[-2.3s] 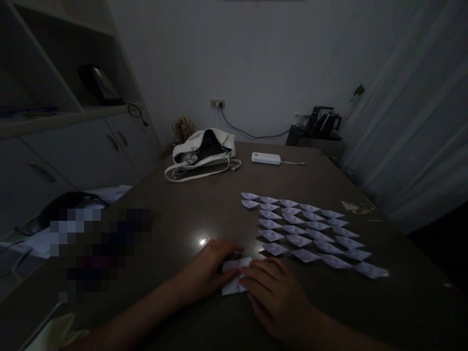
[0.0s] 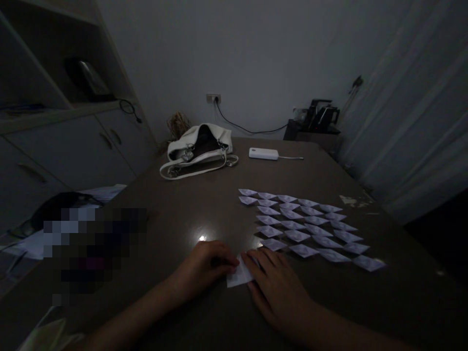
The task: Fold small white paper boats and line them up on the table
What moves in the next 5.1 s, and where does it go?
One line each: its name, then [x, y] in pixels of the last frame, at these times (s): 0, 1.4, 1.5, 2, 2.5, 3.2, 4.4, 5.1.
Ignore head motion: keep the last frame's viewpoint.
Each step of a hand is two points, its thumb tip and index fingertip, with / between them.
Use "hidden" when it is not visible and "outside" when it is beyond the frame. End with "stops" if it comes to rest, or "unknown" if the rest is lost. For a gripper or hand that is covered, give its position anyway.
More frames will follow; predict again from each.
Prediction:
left hand: [235, 268]/[239, 266] [239, 272]/[243, 270] [239, 272]/[243, 271] [240, 272]/[241, 271] [236, 265]/[243, 263] [235, 266]/[241, 256] [237, 255]/[238, 255] [236, 259]/[237, 256]
right hand: [251, 282]/[240, 257] [253, 279]/[241, 262] [253, 279]/[241, 263] [254, 282]/[242, 273] stops

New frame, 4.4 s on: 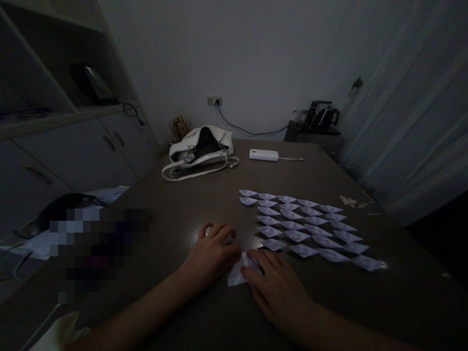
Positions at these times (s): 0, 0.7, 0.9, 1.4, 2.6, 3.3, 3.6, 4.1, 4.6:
left hand: [238, 255]/[238, 254] [236, 259]/[237, 256] [232, 265]/[238, 257] [234, 256]/[239, 255] [236, 255]/[235, 255] [232, 267]/[230, 266] [234, 257]/[233, 258] [238, 263]/[233, 262] [235, 269]/[239, 267]

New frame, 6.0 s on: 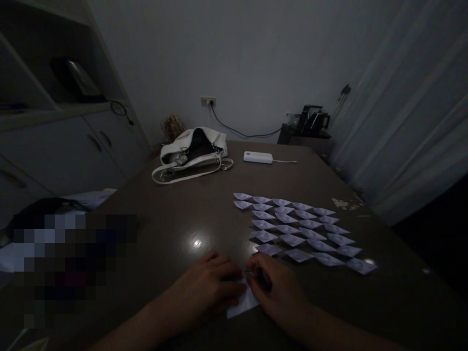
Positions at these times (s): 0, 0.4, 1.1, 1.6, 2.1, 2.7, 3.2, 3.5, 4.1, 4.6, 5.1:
left hand: [242, 299]/[247, 295] [238, 291]/[243, 288] [238, 291]/[237, 290] [236, 291]/[237, 288] [236, 290]/[237, 289] [235, 288]/[242, 284] [236, 288]/[236, 288] stops
right hand: [254, 278]/[249, 274] [252, 280]/[245, 265] [251, 292]/[244, 293] [250, 291]/[242, 295] [250, 292]/[242, 297] [249, 291]/[241, 296] [251, 286]/[245, 289] [247, 273]/[251, 280] [248, 276]/[254, 283] [256, 287]/[259, 285] [252, 274]/[258, 280]

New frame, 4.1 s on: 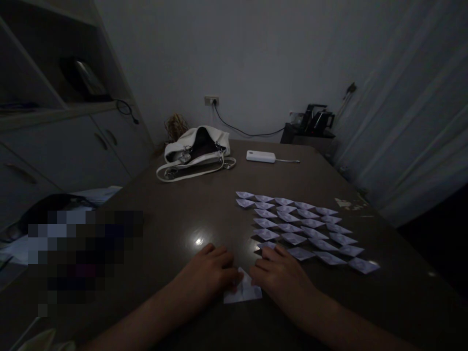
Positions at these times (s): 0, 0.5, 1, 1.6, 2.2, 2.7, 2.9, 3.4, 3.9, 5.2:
small folded white paper: [244, 288] [245, 289] [244, 287] [245, 288] [245, 289] [245, 288] [244, 288] [246, 289] [244, 288] [243, 277]
left hand: [239, 279]/[237, 283] [238, 283]/[238, 283] [239, 280]/[237, 284] [240, 279]/[237, 286] [240, 280]/[235, 287] [238, 284]/[236, 286] [237, 284]/[236, 287] [238, 282]/[237, 287] [241, 279]/[238, 286] [242, 296]/[240, 281]
right hand: [249, 273]/[255, 279] [257, 283]/[261, 281] [253, 271]/[259, 276] [255, 273]/[260, 278] [247, 266]/[253, 274] [246, 262]/[251, 272] [245, 260]/[250, 270] [244, 260]/[249, 267] [248, 272]/[253, 275] [251, 297]/[250, 282]

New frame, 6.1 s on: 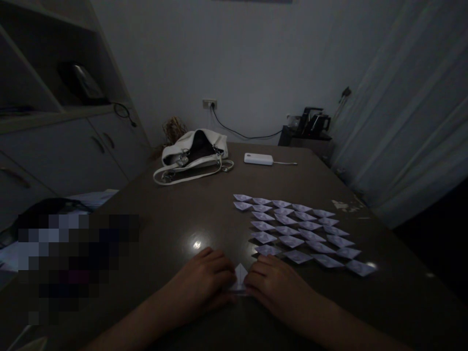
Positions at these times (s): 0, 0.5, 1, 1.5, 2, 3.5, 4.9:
small folded white paper: [240, 280] [240, 281] [240, 279] [240, 277] [240, 276] [240, 280] [244, 296]
left hand: [237, 297]/[238, 286] [235, 286]/[237, 286] [234, 288]/[235, 286] [237, 283]/[231, 287] [238, 282]/[231, 286] [236, 294]/[229, 288] [235, 309]/[243, 302]
right hand: [247, 288]/[247, 288] [248, 284]/[246, 287] [244, 285]/[247, 291] [244, 282]/[246, 292] [243, 278]/[244, 287] [243, 294]/[251, 287] [245, 271]/[255, 279]

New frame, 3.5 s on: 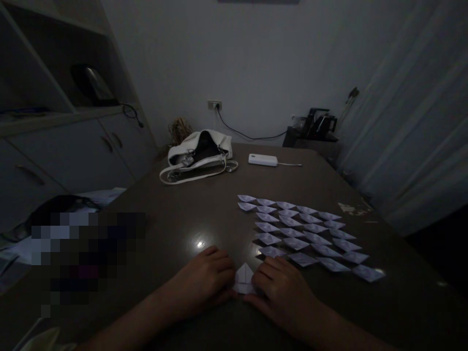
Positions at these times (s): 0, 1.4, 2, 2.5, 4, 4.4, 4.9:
small folded white paper: [244, 280] [248, 297] [248, 297] [247, 286] [236, 283] stops
left hand: [240, 294]/[233, 287] [239, 309]/[248, 302] [240, 312]/[248, 302] [239, 299]/[246, 288] [235, 270]/[235, 271] [231, 280]/[230, 282] [237, 293]/[234, 281]
right hand: [247, 294]/[255, 288] [249, 272]/[259, 280] [257, 298]/[260, 293] [258, 292]/[259, 292] [245, 301]/[238, 296] [245, 300]/[238, 296] [248, 298]/[240, 297]

